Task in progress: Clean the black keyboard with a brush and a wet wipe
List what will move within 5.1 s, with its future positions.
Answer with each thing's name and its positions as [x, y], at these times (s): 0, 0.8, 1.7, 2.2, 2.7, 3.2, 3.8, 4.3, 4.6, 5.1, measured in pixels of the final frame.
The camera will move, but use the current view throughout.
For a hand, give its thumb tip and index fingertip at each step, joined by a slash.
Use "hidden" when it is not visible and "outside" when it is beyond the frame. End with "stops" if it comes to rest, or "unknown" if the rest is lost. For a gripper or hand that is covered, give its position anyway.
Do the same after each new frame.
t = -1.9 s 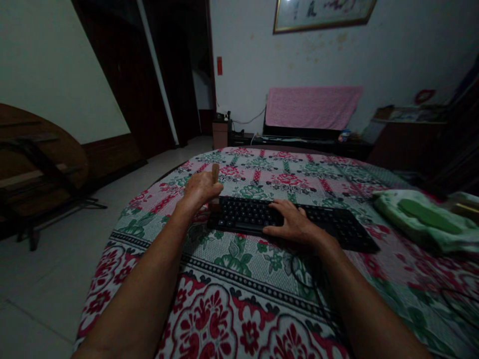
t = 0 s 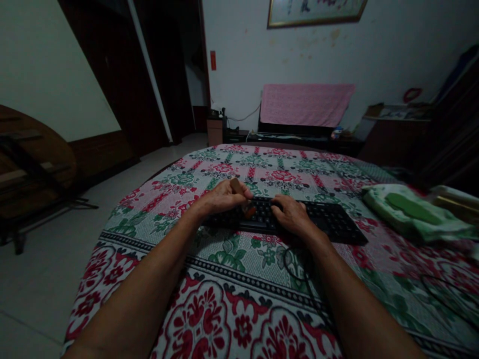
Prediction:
small wooden-handled brush: [242, 197] [244, 198] [246, 195] [239, 193] [230, 193] [220, 193] [205, 188] [211, 183] [204, 183] [207, 183]
left hand: [245, 201]/[250, 199] [249, 200]/[252, 200] [250, 197]/[251, 194] [242, 193]/[243, 194] [230, 191]/[234, 195] [221, 190]/[222, 196] [208, 186]/[209, 190] [211, 182]/[213, 185] [208, 182]/[207, 185] [209, 180]/[208, 182]

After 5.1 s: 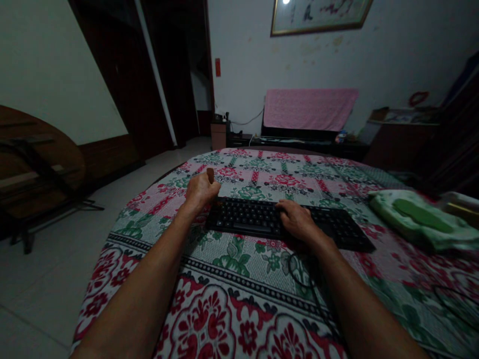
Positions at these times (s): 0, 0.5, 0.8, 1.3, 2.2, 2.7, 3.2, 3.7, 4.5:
small wooden-handled brush: [212, 186] [213, 188] [217, 186] [227, 184] [215, 185] [216, 184] [214, 184] [210, 183] [220, 188]
left hand: [214, 184]/[212, 186] [217, 185]/[217, 185] [218, 186]/[218, 187] [230, 182]/[230, 183] [218, 185]/[218, 183] [217, 185]/[217, 182] [214, 184]/[215, 181] [213, 184]/[214, 182] [222, 187]/[221, 186]

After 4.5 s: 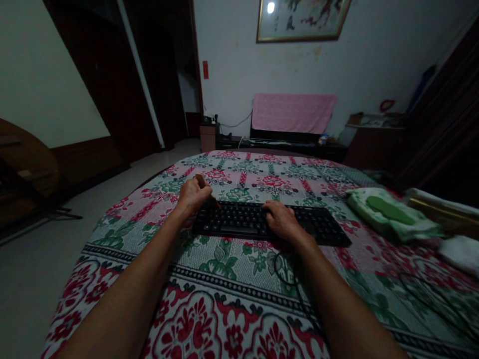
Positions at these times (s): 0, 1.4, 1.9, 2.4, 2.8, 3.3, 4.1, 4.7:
small wooden-handled brush: [207, 191] [226, 195] [219, 194] [198, 192] [198, 191] [221, 194] [202, 194] [222, 198]
left hand: [208, 190]/[209, 189] [230, 193]/[228, 192] [227, 195]/[222, 195] [201, 191]/[201, 190] [201, 190]/[202, 190] [226, 194]/[224, 192] [203, 192]/[203, 194] [224, 198]/[224, 198]

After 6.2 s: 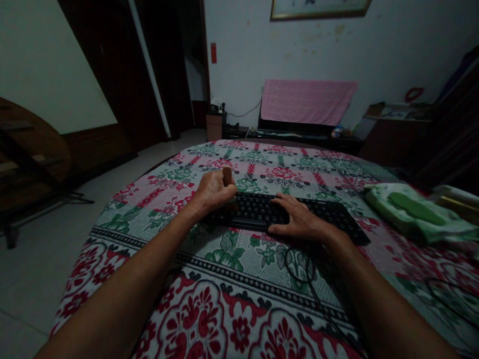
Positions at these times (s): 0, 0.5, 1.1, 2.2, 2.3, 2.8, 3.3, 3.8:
small wooden-handled brush: [229, 187] [233, 187] [227, 188] [208, 181] [219, 185] [229, 190] [241, 196] [225, 194]
left hand: [232, 189]/[234, 189] [236, 190]/[238, 190] [228, 188]/[230, 188] [211, 181]/[213, 181] [222, 185]/[223, 184] [231, 189]/[232, 189] [244, 196]/[244, 195] [228, 193]/[228, 194]

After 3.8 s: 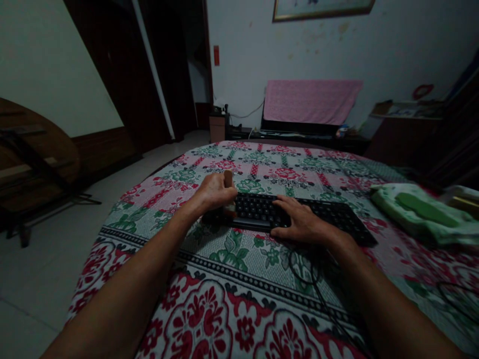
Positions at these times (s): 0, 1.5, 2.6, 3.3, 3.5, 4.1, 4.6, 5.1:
small wooden-handled brush: [229, 194] [217, 191] [224, 194] [220, 194] [222, 194] [219, 190] [213, 185] [218, 186]
left hand: [231, 194]/[232, 195] [222, 189]/[222, 190] [225, 192]/[228, 185] [222, 193]/[228, 186] [224, 193]/[229, 186] [224, 190]/[225, 184] [216, 185]/[219, 182] [221, 187]/[224, 185]

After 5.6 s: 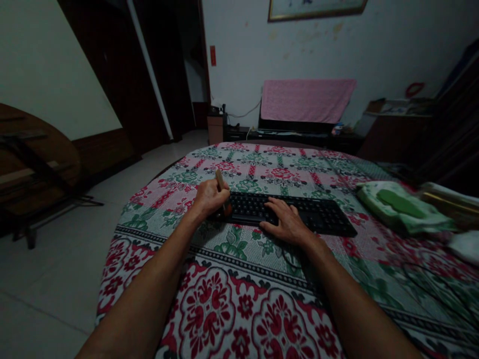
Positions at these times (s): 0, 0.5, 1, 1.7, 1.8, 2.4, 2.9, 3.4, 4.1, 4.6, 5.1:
small wooden-handled brush: [223, 191] [222, 192] [219, 194] [213, 190] [215, 189] [213, 193] [212, 190] [210, 190] [212, 185] stops
left hand: [225, 193]/[228, 191] [222, 191]/[224, 190] [221, 191]/[222, 192] [216, 187]/[217, 188] [216, 189]/[218, 187] [215, 193]/[218, 191] [215, 192]/[218, 190] [215, 195]/[218, 192] [216, 186]/[215, 180] stops

